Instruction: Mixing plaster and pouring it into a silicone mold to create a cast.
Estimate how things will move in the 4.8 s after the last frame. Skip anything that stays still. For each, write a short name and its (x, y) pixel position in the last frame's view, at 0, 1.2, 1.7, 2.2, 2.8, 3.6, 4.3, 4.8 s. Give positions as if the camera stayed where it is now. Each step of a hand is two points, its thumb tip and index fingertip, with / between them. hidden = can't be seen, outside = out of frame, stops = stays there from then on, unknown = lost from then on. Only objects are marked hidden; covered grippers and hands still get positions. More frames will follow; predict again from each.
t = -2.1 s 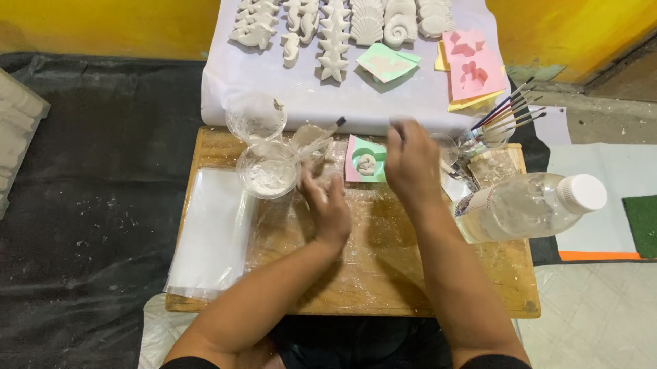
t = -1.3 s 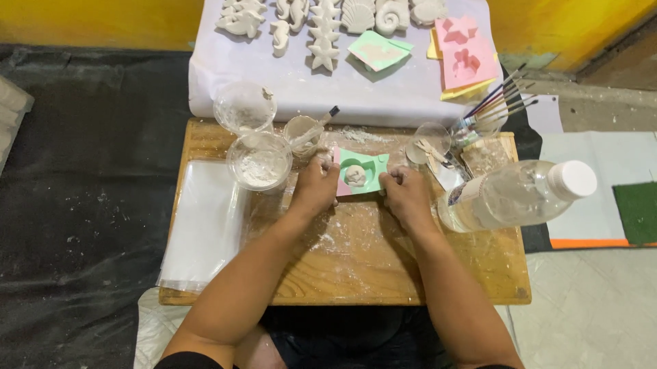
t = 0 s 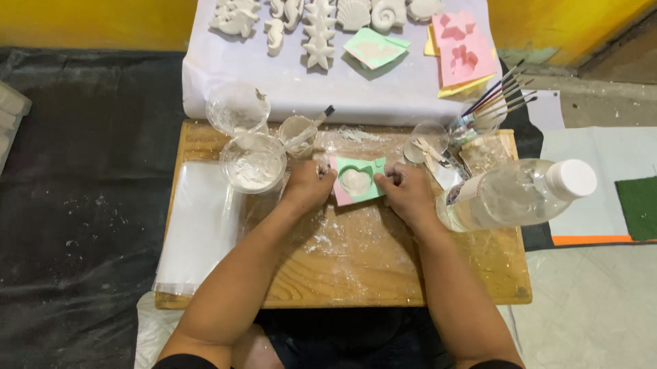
left hand: (336, 174)/(330, 184) (339, 172)/(335, 184) (339, 176)/(329, 187) (333, 172)/(329, 180) (330, 176)/(325, 189) (327, 173)/(323, 185) (327, 162)/(323, 173) (334, 176)/(330, 185)
right hand: (378, 173)/(383, 179) (384, 170)/(387, 188) (379, 171)/(388, 193) (379, 171)/(388, 192) (375, 176)/(387, 197) (376, 179)/(387, 200) (373, 179)/(382, 198) (378, 179)/(382, 195)

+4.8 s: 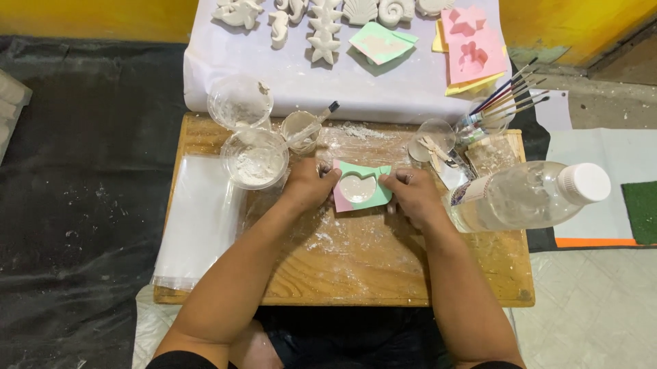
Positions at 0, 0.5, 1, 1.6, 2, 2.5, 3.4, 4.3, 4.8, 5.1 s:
green and pink silicone mold: (360, 187) (362, 183) (361, 181) (358, 181) (359, 175) stops
left hand: (337, 173)/(333, 182) (340, 173)/(339, 182) (338, 165)/(339, 174) (335, 165)/(329, 164) (336, 167)/(331, 156) (343, 177)/(338, 177) (343, 181)/(337, 184) (342, 171)/(333, 166) stops
right hand: (383, 177)/(386, 194) (385, 175)/(387, 191) (381, 176)/(388, 196) (384, 179)/(387, 193) (385, 177)/(383, 184) (377, 194)/(376, 207) (382, 167)/(383, 166) (388, 181)/(388, 192) (386, 175)/(388, 189) (386, 174)/(385, 187)

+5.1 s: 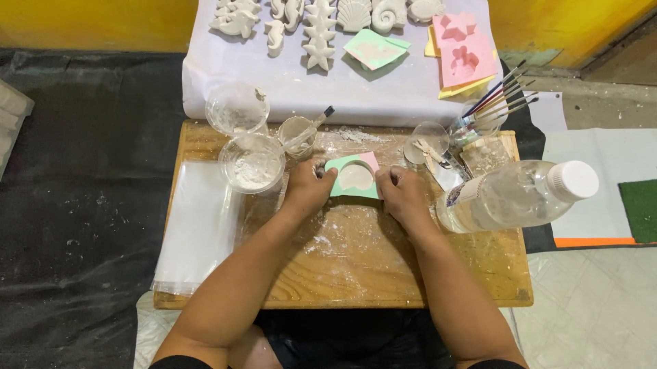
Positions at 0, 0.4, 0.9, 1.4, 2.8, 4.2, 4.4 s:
green and pink silicone mold: (354, 176) (353, 179) (354, 179) (355, 178) (376, 168) (397, 81) (396, 80)
left hand: (336, 173)/(330, 171) (338, 168)/(329, 164) (334, 169)/(330, 165) (333, 168)/(326, 165) (321, 157)/(338, 171) (325, 168)/(332, 187) (324, 167)/(331, 186)
right hand: (381, 176)/(380, 189) (381, 181)/(386, 197) (381, 177)/(385, 191) (379, 177)/(382, 190) (406, 166)/(396, 159) (418, 54)/(427, 64) (409, 46)/(431, 54)

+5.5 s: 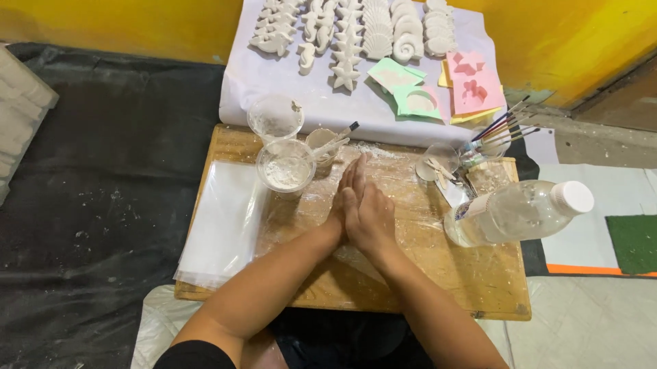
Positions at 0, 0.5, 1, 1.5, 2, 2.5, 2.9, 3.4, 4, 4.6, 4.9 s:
small plastic mixing cup: (322, 148) (320, 148) (342, 160) (359, 182) stops
clear plastic water bottle: (513, 212) (513, 212) (513, 212) (513, 212) (513, 212) (526, 209) (505, 226) (469, 242) (460, 219) (430, 215) (415, 213)
white bottle cap: (574, 197) (574, 197) (574, 197) (574, 197) (574, 197) (574, 197) (574, 197) (520, 186) (465, 174) (370, 189) (335, 194)
left hand: (371, 190)/(366, 154) (361, 206)/(345, 179) (345, 193)/(319, 164) (340, 187)/(334, 162) (359, 176)/(359, 185) (373, 177)/(373, 168) (393, 198)/(386, 185) (495, 234)/(490, 205) (476, 193)/(459, 152) (374, 172)/(373, 191) (330, 197)/(340, 188)
right hand: (340, 189)/(356, 197) (348, 158)/(343, 144) (344, 176)/(352, 152) (388, 207)/(387, 187) (488, 242)/(480, 263) (470, 213)/(541, 207) (446, 238)/(512, 207) (429, 263)/(438, 229) (424, 238)/(482, 177) (421, 246)/(443, 177) (414, 252)/(428, 181)

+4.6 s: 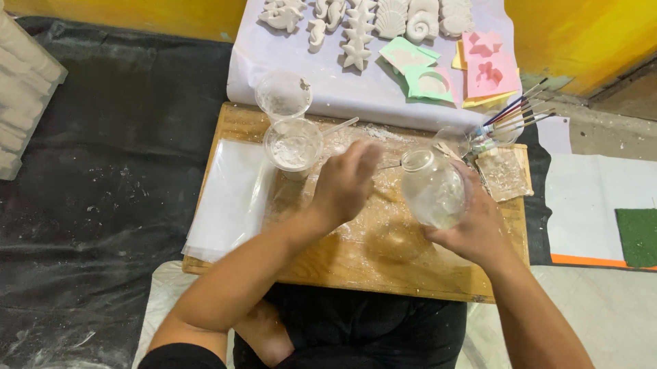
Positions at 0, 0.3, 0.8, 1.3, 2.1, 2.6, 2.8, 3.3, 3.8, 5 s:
clear plastic water bottle: (433, 192) (423, 191) (413, 187) (414, 185) (415, 184) (418, 177) (437, 175) (474, 180) (466, 193) (483, 170)
white bottle cap: (373, 167) (339, 173) (337, 160) (337, 156) (337, 155) (340, 158) (347, 169) (495, 143) (513, 159) (511, 152)
left hand: (378, 149)/(377, 170) (333, 175)/(344, 168) (322, 162)/(337, 152) (327, 151)/(346, 149) (325, 152)/(345, 147) (333, 161)/(347, 151) (349, 177)/(351, 160) (516, 164)/(492, 126) (525, 184)/(535, 147) (502, 204)/(496, 138)
right hand: (423, 227)/(449, 158) (415, 233)/(433, 163) (408, 224)/(428, 159) (408, 219)/(429, 156) (407, 219)/(428, 154) (413, 213)/(428, 147) (412, 205)/(452, 142) (436, 192)/(491, 157) (441, 207)/(472, 175) (507, 182)/(504, 139)

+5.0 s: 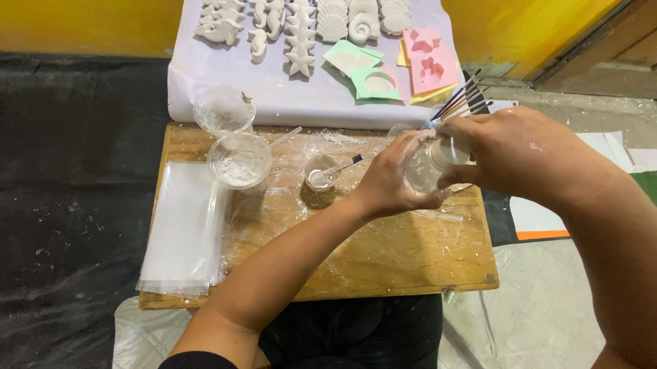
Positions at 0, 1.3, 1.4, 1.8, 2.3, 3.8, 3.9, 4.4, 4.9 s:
small plastic mixing cup: (320, 174) (320, 174) (320, 174) (320, 174) (320, 174) (315, 175) (314, 175) (306, 172) (308, 177)
black-tipped stirring spatula: (339, 168) (339, 168) (339, 168) (339, 168) (339, 168) (339, 168) (339, 168) (339, 168) (326, 170)
clear plastic water bottle: (428, 168) (419, 170) (420, 171) (426, 188) (487, 189) stops
white bottle cap: (455, 147) (441, 147) (444, 154) (543, 170) stops
pink silicone mold with fish-shaped cavity: (434, 72) (434, 72) (434, 72) (434, 72) (434, 72) (415, 52) (418, 37) (351, 156) (344, 146)
left hand: (447, 201)/(435, 137) (443, 194)/(431, 139) (445, 204)/(429, 142) (404, 238)/(372, 178) (337, 211)/(291, 181) (328, 190)/(294, 154) (326, 192)/(292, 153) (314, 198)/(280, 154) (325, 197)/(287, 150)
right hand: (448, 179)/(441, 137) (422, 134)/(462, 160) (412, 159)/(447, 142) (416, 197)/(462, 153) (473, 183)/(533, 164) (430, 56)/(444, 45) (447, 37)/(447, 32) (362, 160)/(360, 152) (358, 173)/(356, 141)

